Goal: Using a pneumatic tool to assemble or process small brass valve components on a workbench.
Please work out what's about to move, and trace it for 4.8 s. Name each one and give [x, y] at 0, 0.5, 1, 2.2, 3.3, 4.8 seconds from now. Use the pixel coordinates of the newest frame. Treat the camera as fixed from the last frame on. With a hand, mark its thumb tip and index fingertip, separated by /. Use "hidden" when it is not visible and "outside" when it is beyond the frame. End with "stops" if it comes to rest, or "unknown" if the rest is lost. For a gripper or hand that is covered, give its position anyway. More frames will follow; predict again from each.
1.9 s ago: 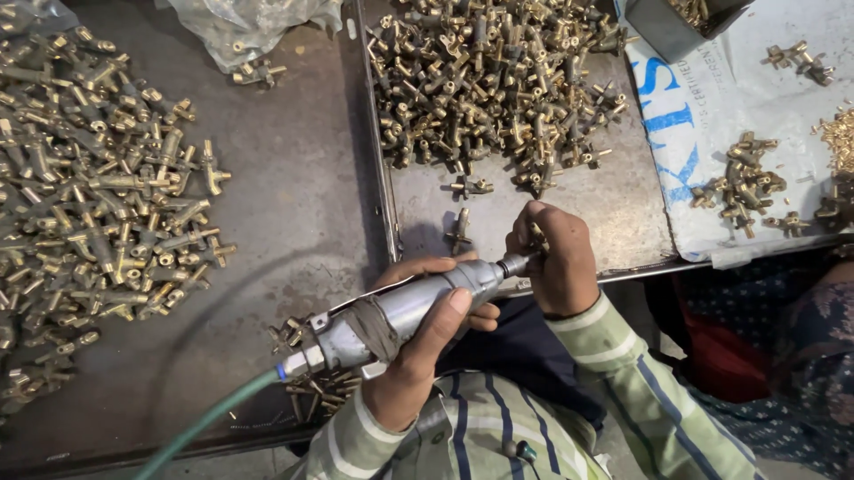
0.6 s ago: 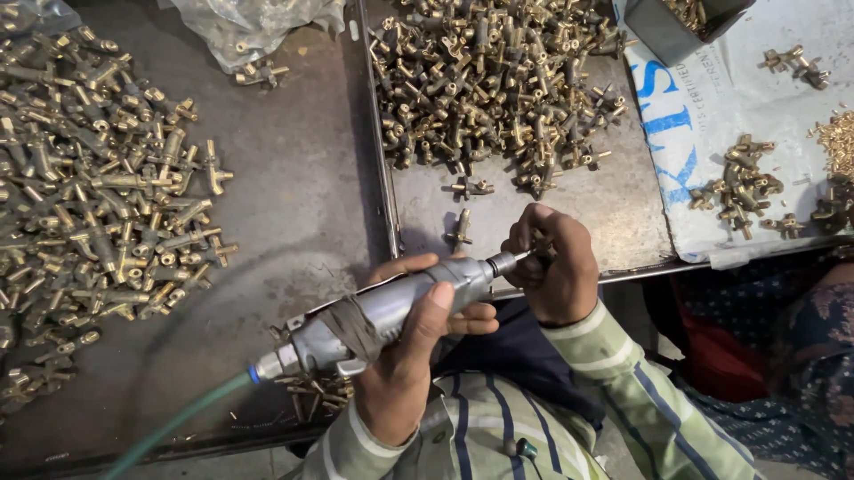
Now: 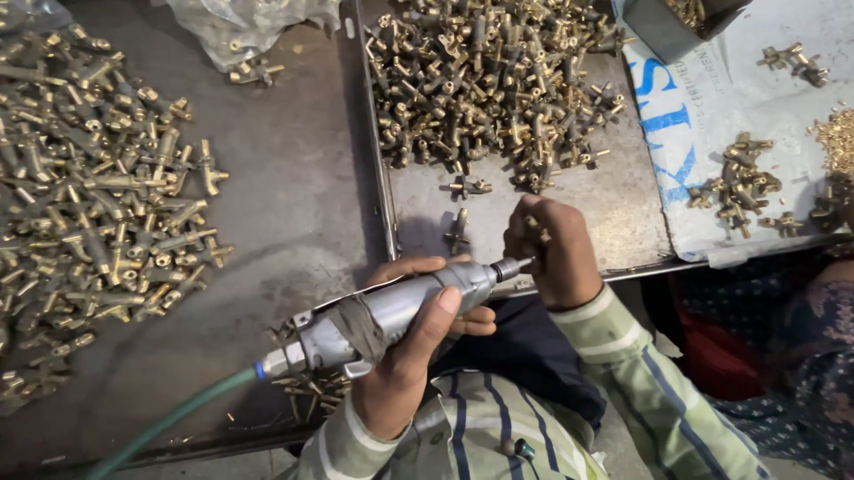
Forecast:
silver pneumatic screwdriver with green hose: [390, 315] [390, 323] [387, 254] [378, 302] [379, 346] [357, 281]
small brass valve: [536, 231] [521, 233] [527, 208] [536, 218] [518, 217] [534, 237]
left hand: [446, 297]/[437, 258] [460, 300]/[443, 260] [440, 244]/[435, 210] [443, 279]/[432, 244] [451, 338]/[425, 292] [386, 262]/[396, 235]
right hand: [531, 201]/[520, 240] [522, 200]/[511, 235] [525, 180]/[517, 211] [540, 182]/[525, 218] [501, 197]/[515, 229] [540, 202]/[525, 232]

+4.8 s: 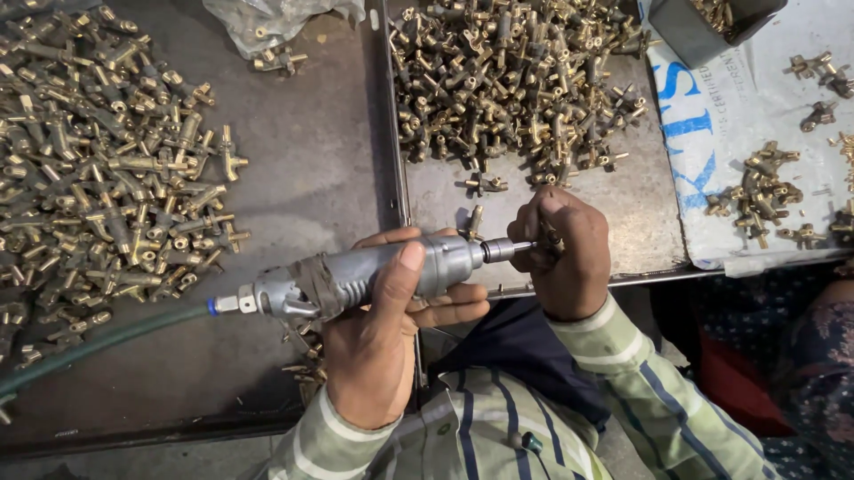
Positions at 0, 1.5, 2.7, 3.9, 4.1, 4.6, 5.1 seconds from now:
silver pneumatic screwdriver with green hose: [374, 275] [377, 322] [418, 342] [374, 324] [370, 317] [423, 319] [406, 311]
small brass valve: [472, 223] [524, 228] [550, 239] [296, 114] [251, 92] stops
small brass valve: [483, 184] [483, 184] [483, 184] [497, 211] [515, 220] [557, 224] [557, 234]
left hand: [404, 257]/[413, 230] [436, 312]/[431, 277] [482, 341]/[473, 300] [434, 321]/[429, 284] [432, 304]/[427, 270] [489, 309]/[481, 262] [465, 296]/[454, 250]
right hand: [557, 203]/[541, 233] [543, 212]/[514, 212] [546, 202]/[544, 247] [503, 219]/[506, 197] [523, 227]/[508, 207] [559, 195]/[542, 230] [564, 191]/[548, 233]

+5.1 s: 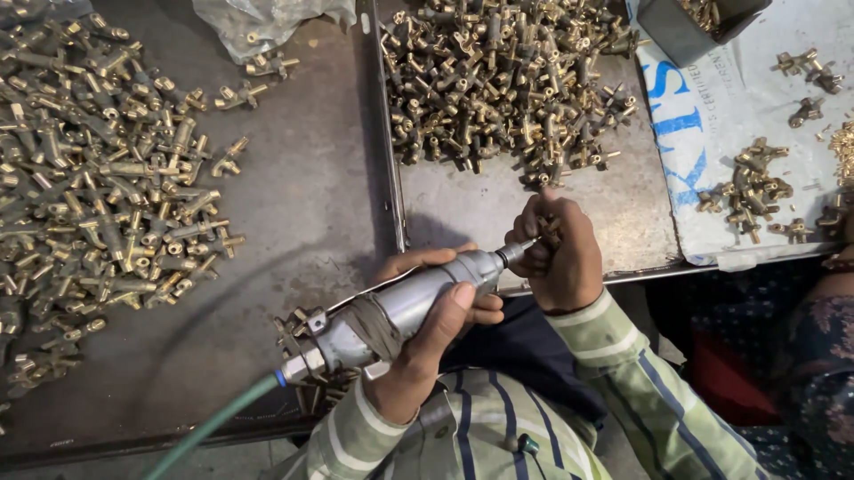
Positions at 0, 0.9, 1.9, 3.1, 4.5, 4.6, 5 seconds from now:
silver pneumatic screwdriver with green hose: [400, 311] [408, 312] [401, 305] [401, 304] [385, 303] [383, 304] [377, 306]
small brass valve: [542, 175] [542, 175] [569, 223] [556, 239] hidden hidden hidden
small brass valve: hidden hidden [523, 200] [523, 200] [526, 209] [530, 207] [538, 225]
left hand: [459, 295]/[447, 250] [463, 301]/[460, 272] [462, 293]/[457, 248] [453, 285]/[451, 250] [443, 293]/[437, 262] [442, 293]/[435, 264] [437, 295]/[430, 257]
right hand: [556, 189]/[542, 231] [571, 171]/[568, 163] [575, 193]/[554, 213] [563, 204]/[548, 241] [529, 229]/[525, 211] [536, 240]/[519, 219] [535, 220]/[538, 230]

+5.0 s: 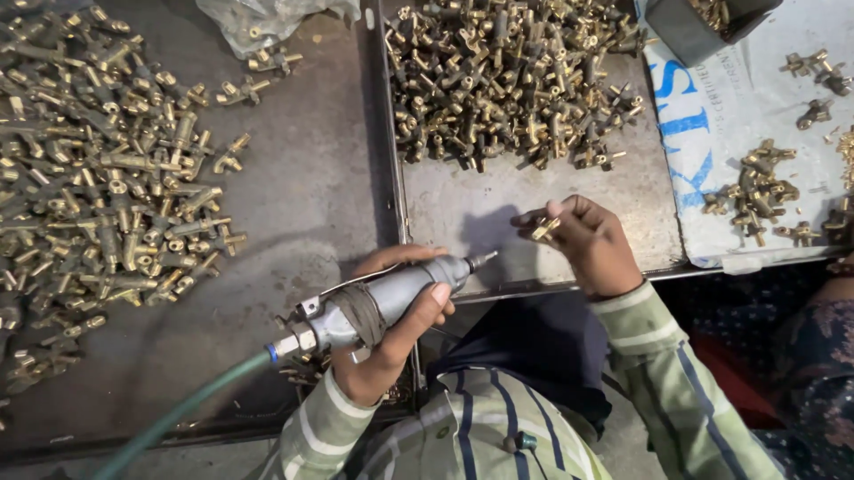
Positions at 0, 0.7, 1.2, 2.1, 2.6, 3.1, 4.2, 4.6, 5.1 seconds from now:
silver pneumatic screwdriver with green hose: [380, 305] [425, 320] [403, 300] [405, 310] [427, 332] [423, 333] [430, 318] [407, 312] [428, 322]
small brass valve: [542, 224] [563, 236] [555, 241] [560, 236] [559, 240] [560, 244] hidden hidden hidden
small brass valve: hidden hidden hidden hidden hidden hidden [593, 156] [562, 221] [568, 236]
left hand: [441, 294]/[434, 256] [490, 309]/[480, 263] [450, 281]/[448, 249] [464, 291]/[454, 251] [495, 318]/[486, 269] [493, 316]/[481, 268] [494, 320]/[489, 282] [470, 299]/[462, 259] [499, 314]/[487, 266]
right hand: [539, 219]/[542, 229] [575, 195]/[549, 237] [565, 205]/[547, 242] [562, 202]/[544, 236] [561, 200]/[551, 240] [561, 210]/[552, 247] [604, 153]/[612, 138] [576, 199]/[554, 210] [569, 198]/[557, 239]

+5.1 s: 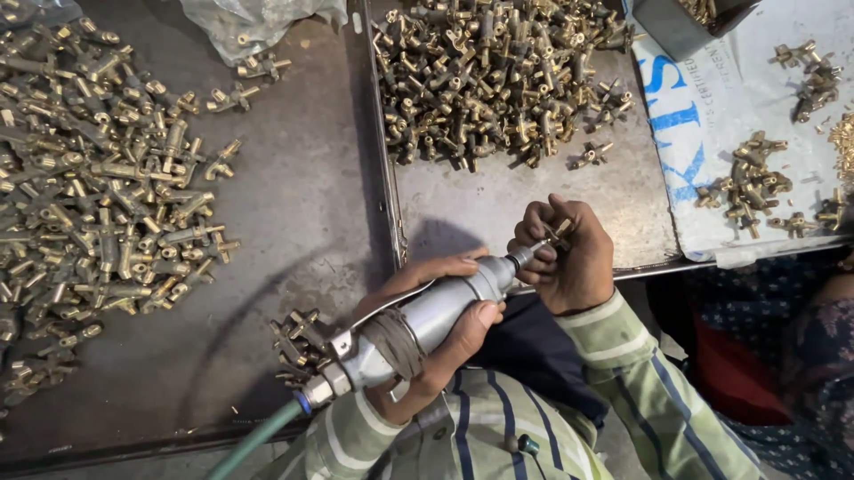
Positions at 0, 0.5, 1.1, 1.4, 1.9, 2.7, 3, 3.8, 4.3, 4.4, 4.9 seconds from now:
silver pneumatic screwdriver with green hose: [416, 324] [424, 345] [422, 359] [408, 340] [410, 336] [368, 326] [370, 308] [405, 338] [402, 340] [400, 336] [409, 333]
small brass valve: [591, 155] [591, 155] [591, 155] [591, 155] [591, 155] [474, 264] [514, 223] [545, 247] [544, 254] [545, 253] [501, 221]
left hand: [487, 313]/[474, 266] [493, 335]/[468, 270] [488, 347]/[473, 303] [477, 335]/[464, 285] [471, 336]/[458, 291] [427, 311]/[400, 281] [425, 294]/[419, 257] [480, 325]/[465, 282] [477, 329]/[465, 285] [474, 326]/[463, 283] [474, 327]/[466, 290]
right hand: [558, 196]/[547, 237] [565, 185]/[549, 238] [540, 201]/[540, 245] [543, 203]/[539, 241] [621, 117]/[632, 140] [478, 276]/[471, 254] [531, 202]/[497, 210] [541, 208]/[532, 245] [535, 217]/[536, 254] [536, 218]/[536, 251] [501, 219]/[509, 208]

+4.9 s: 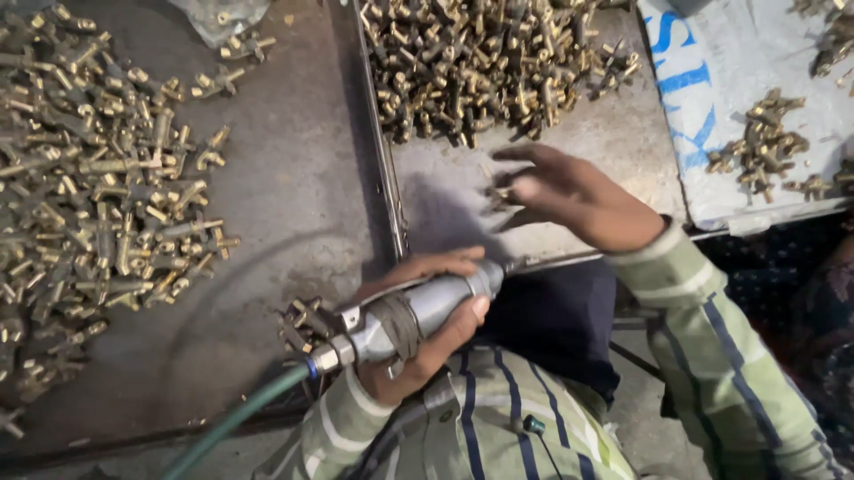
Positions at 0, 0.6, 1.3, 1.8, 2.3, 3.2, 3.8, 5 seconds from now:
silver pneumatic screwdriver with green hose: [414, 313] [389, 313] [407, 313] [409, 310] [407, 311] [396, 307] [404, 317] [434, 341]
small brass valve: [503, 195] [398, 192] [242, 188] stops
small brass valve: hidden [471, 132] [553, 209] [552, 208] [544, 207] hidden hidden hidden
small brass valve: hidden hidden [487, 174] [487, 174] [487, 174] [514, 189] [561, 209] [549, 219]
left hand: [479, 305]/[470, 267] [450, 302]/[444, 271] [480, 296]/[466, 250] [482, 299]/[466, 252] [478, 300]/[465, 255] [456, 297]/[450, 264] [480, 303]/[466, 256] [489, 336]/[493, 296]
right hand: [505, 193]/[512, 182] [470, 165]/[462, 147] [559, 163]/[541, 212] [557, 153]/[546, 210] [541, 177]/[540, 216] [517, 190]/[510, 186] [563, 169]/[547, 212] [532, 182]/[546, 227]

